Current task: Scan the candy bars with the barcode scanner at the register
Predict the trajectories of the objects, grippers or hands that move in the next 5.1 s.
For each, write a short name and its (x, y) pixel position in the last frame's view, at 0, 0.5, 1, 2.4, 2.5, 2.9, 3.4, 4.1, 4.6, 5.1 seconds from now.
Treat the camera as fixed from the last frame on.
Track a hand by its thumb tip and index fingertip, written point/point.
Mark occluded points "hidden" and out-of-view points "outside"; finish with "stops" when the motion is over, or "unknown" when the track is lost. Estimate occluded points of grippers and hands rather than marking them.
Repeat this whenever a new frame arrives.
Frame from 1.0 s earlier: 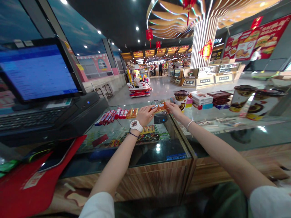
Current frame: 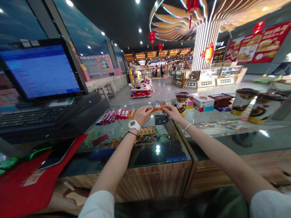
orange candy bar: (156, 108) (150, 110) (146, 109) (143, 110) (144, 109) (144, 109) (144, 110) (147, 110) (148, 109) (151, 109)
black barcode scanner: (161, 119) (161, 119) (159, 119) (155, 108) (155, 108) (155, 108) (154, 111) (162, 120) (162, 120) (159, 121)
left hand: (149, 114)/(153, 110) (145, 115)/(148, 111) (142, 115)/(144, 110) (141, 115)/(143, 110) (141, 115)/(142, 110) (141, 115)/(143, 110) (141, 115)/(143, 109) (143, 116)/(145, 110) (145, 115)/(147, 109) (152, 114)/(151, 108)
right hand: (162, 109)/(161, 109) (169, 119)/(159, 114) (166, 119)/(158, 115) (158, 114)/(159, 114) (158, 114)/(160, 115) (158, 114)/(159, 114) (159, 118)/(157, 111) (168, 119)/(160, 116) (169, 118)/(160, 114) (156, 118)/(151, 110)

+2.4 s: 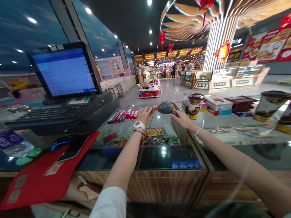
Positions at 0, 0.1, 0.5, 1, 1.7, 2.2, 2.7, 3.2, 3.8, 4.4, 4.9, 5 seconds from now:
orange candy bar: (153, 110) (154, 109) (153, 109) (154, 110) (157, 110) (158, 109) (162, 109) (151, 115) (142, 114) (140, 111) (141, 114) (141, 115)
black barcode scanner: (166, 108) (166, 108) (166, 108) (165, 112) (172, 121) stops
left hand: (150, 115)/(152, 110) (151, 115)/(152, 110) (151, 115)/(153, 110) (151, 114)/(153, 109) (153, 116)/(155, 110) (155, 115)/(157, 109) (162, 114)/(162, 108) (152, 119)/(150, 114) (140, 121)/(143, 113) (139, 115)/(140, 110) (139, 117)/(140, 114) (138, 117)/(140, 114)
right hand: (169, 114)/(170, 115) (169, 114)/(170, 116) (169, 115)/(170, 115) (170, 120)/(167, 112) (179, 121)/(170, 117) (179, 119)/(170, 115) (167, 119)/(162, 111) (156, 128)/(151, 116) (141, 124)/(142, 112) (140, 116)/(140, 109) (140, 119)/(140, 115) (140, 119)/(140, 114)

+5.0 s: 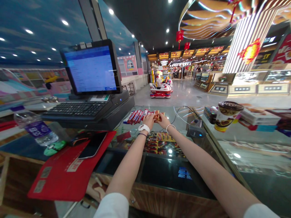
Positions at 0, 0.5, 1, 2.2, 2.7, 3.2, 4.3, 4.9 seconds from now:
white and yellow cup with brown lid: (226, 116) (226, 116) (226, 116) (226, 116) (226, 116) (226, 116) (228, 113) (240, 106)
left hand: (155, 119)/(157, 116) (153, 119)/(155, 115) (157, 119)/(158, 117) (184, 126)/(191, 119) (236, 143)/(242, 136) (239, 134)/(242, 123) (224, 132)/(228, 123) (225, 128)/(236, 116)
right hand: (156, 121)/(156, 116) (157, 122)/(156, 114) (160, 121)/(161, 118) (199, 131)/(193, 117) (249, 141)/(244, 126) (245, 125)/(244, 111) (223, 127)/(222, 116) (233, 118)/(236, 109)

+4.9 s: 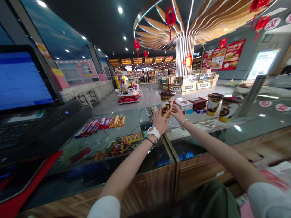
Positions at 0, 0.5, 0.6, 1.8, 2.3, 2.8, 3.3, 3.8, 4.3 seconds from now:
white and yellow cup with brown lid: (167, 103) (141, 108) (136, 111) (134, 112) (138, 114) (144, 116) (143, 119) (141, 119) (138, 114)
left hand: (165, 120)/(169, 110) (140, 123)/(142, 110) (138, 123)/(137, 111) (142, 123)/(130, 109) (141, 126)/(136, 110) (142, 124)/(136, 110) (139, 123)/(138, 115) (140, 125)/(137, 116) (130, 121)/(129, 114)
right hand: (167, 112)/(170, 106) (140, 115)/(145, 111) (139, 116)/(141, 112) (140, 124)/(138, 112) (147, 122)/(139, 113) (147, 121)/(141, 111) (145, 123)/(140, 112) (146, 122)/(142, 115) (153, 116)/(150, 115)

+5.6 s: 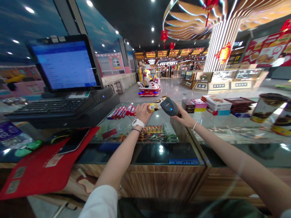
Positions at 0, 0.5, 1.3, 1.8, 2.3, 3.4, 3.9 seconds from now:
black barcode scanner: (170, 107) (164, 110) (164, 111) (164, 116) (174, 119) (176, 122) (176, 122)
white and yellow cup with brown lid: (158, 105) (156, 106) (157, 106) (158, 105) (159, 105) (165, 101) (174, 102)
left hand: (152, 112)/(150, 105) (151, 112)/(149, 106) (150, 112)/(150, 107) (150, 112)/(149, 106) (150, 113)/(149, 106) (161, 111)/(154, 106) (167, 112)/(161, 110)
right hand: (171, 116)/(170, 109) (167, 117)/(168, 116) (167, 117)/(168, 117) (170, 122)/(165, 114) (182, 120)/(172, 115) (173, 112)/(174, 108) (173, 109)/(174, 105)

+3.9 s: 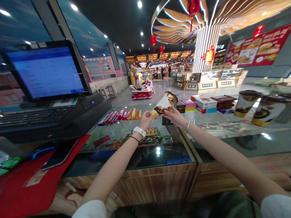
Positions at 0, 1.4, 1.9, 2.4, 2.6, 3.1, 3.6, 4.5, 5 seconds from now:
white and yellow cup with brown lid: (165, 104) (132, 121) (107, 124) (97, 125) (95, 124) (94, 124) (91, 120) stops
left hand: (159, 115)/(153, 113) (130, 132)/(130, 131) (107, 142)/(109, 133) (100, 143)/(99, 133) (99, 142)/(97, 132) (101, 141)/(98, 134) (99, 140)/(96, 133) (161, 126)/(161, 117) (180, 118)/(181, 110)
right hand: (164, 111)/(165, 107) (141, 136)/(134, 132) (120, 136)/(109, 131) (110, 137)/(97, 130) (108, 137)/(96, 130) (107, 138)/(100, 132) (107, 138)/(100, 132) (169, 121)/(163, 110) (187, 116)/(184, 106)

